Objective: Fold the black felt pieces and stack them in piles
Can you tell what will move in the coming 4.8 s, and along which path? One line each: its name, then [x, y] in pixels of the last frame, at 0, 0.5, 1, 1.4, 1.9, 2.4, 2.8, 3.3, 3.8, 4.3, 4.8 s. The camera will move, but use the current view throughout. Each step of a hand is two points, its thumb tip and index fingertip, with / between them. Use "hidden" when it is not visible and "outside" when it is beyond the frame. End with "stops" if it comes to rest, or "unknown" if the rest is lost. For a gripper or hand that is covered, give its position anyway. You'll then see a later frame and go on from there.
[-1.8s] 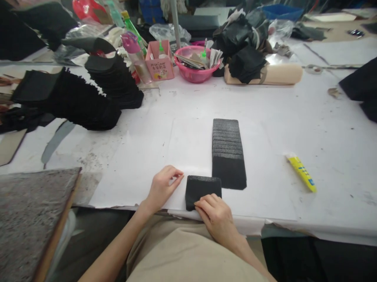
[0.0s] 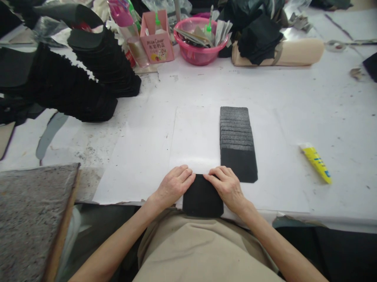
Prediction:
black felt piece: [203, 196] [203, 196] [203, 196] [205, 195] [205, 195] [207, 196] [207, 196] [205, 196] [204, 196] [204, 197] [178, 170]
left hand: [192, 180]/[196, 177] [193, 181]/[199, 177] [192, 181]/[198, 176] [190, 182]/[196, 176] [187, 183]/[199, 175] [190, 184]/[206, 175] [193, 184]/[209, 175] [191, 184]/[206, 175] [182, 185]/[189, 179] [194, 177]/[197, 173] [164, 163]/[161, 164]
right hand: [210, 179]/[203, 177] [210, 180]/[202, 176] [210, 179]/[203, 176] [212, 179]/[206, 177] [216, 179]/[211, 177] [220, 179]/[215, 176] [226, 182]/[219, 177] [220, 181]/[215, 176] [225, 182]/[222, 178] [215, 182]/[209, 177] [237, 179]/[234, 172]

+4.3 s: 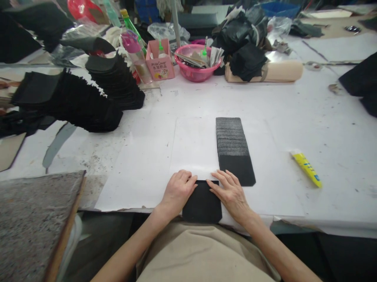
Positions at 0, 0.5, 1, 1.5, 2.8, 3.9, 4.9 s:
black felt piece: [202, 203] [176, 178] [146, 165] [148, 167] stops
black felt piece: [236, 168] [236, 168] [241, 164] [238, 167] [209, 190] [202, 201] [203, 201]
left hand: [193, 184]/[195, 180] [164, 170]/[161, 172] [167, 174]/[170, 171] [210, 174]/[221, 165] [195, 173]/[196, 173] [196, 181]/[198, 177] [195, 184]/[200, 181]
right hand: [212, 188]/[206, 183] [233, 185]/[230, 178] [255, 176]/[253, 174] [241, 185]/[236, 184] [212, 208]/[210, 211] [210, 180]/[210, 181] [214, 185]/[205, 181]

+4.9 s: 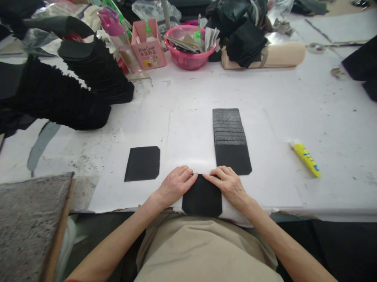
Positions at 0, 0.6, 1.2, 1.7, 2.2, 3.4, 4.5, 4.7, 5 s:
black felt piece: [201, 196] [202, 195] [203, 195] [202, 195] [203, 196] [145, 163] [141, 164] stops
black felt piece: [233, 157] [233, 157] [233, 157] [233, 157] [233, 157] [261, 150] [204, 191] stops
left hand: [192, 179]/[197, 176] [193, 181]/[199, 176] [185, 182]/[193, 177] [182, 183]/[188, 178] [197, 185]/[205, 177] [128, 166]/[128, 161] [192, 181]/[194, 180] [192, 180]/[193, 180] [193, 174]/[196, 168]
right hand: [212, 179]/[203, 176] [211, 179]/[205, 176] [220, 180]/[212, 176] [231, 182]/[222, 177] [219, 181]/[211, 178] [272, 163]/[272, 163] [208, 178]/[207, 175] [207, 172]/[206, 168] [206, 172]/[207, 171]

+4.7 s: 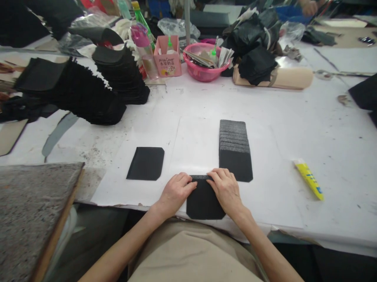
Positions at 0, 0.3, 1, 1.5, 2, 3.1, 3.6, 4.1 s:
left hand: [194, 186]/[195, 185] [196, 180]/[199, 174] [197, 182]/[200, 179] [197, 183]/[201, 180] [196, 184]/[202, 180] [187, 187]/[194, 181] [192, 184]/[205, 179] [189, 188]/[199, 181]
right hand: [209, 179]/[209, 176] [209, 180]/[209, 179] [212, 183]/[206, 180] [214, 181]/[206, 179] [213, 183]/[207, 180] [224, 182]/[217, 180] [233, 184]/[225, 180] [215, 184]/[211, 181]

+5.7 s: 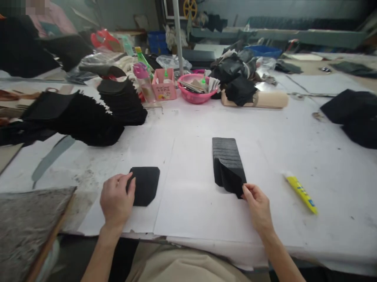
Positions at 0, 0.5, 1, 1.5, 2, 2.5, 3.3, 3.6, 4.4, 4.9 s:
black felt piece: [229, 178] [230, 178] [268, 189] [200, 217] [200, 227] stops
left hand: [137, 179]/[135, 174] [215, 189]/[223, 182] [212, 186]/[219, 182] [190, 209]/[192, 209] [190, 213]/[192, 209] [189, 203]/[191, 201] [189, 206]/[193, 203] [188, 206]/[192, 203] [187, 209]/[193, 204] [183, 209]/[189, 204]
right hand: [242, 186]/[241, 187] [238, 190]/[238, 189] [263, 205]/[263, 202] [195, 249]/[192, 244] [201, 203]/[201, 200] [201, 202]/[200, 201] [204, 206]/[198, 202] [204, 206]/[198, 203] [206, 205]/[200, 203] [208, 204]/[202, 202]

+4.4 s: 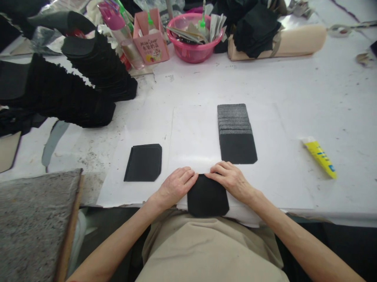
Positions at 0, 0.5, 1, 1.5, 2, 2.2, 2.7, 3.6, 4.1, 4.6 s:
black felt piece: [207, 196] [208, 195] [208, 195] [210, 194] [211, 195] [211, 196] [214, 197] [208, 201] [142, 169] [141, 164]
left hand: [193, 181]/[199, 177] [190, 182]/[195, 177] [188, 182]/[194, 177] [183, 186]/[191, 180] [194, 183]/[201, 176] [196, 185]/[206, 176] [196, 185]/[210, 175] [205, 181]/[205, 178] [130, 162]/[132, 160] [122, 161]/[119, 156]
right hand: [212, 177]/[206, 176] [215, 176]/[208, 175] [217, 176]/[210, 175] [223, 176]/[214, 175] [224, 176]/[215, 174] [224, 176]/[216, 174] [232, 174]/[223, 171] [217, 175]/[218, 179] [235, 174]/[233, 159] [235, 163]/[231, 158]

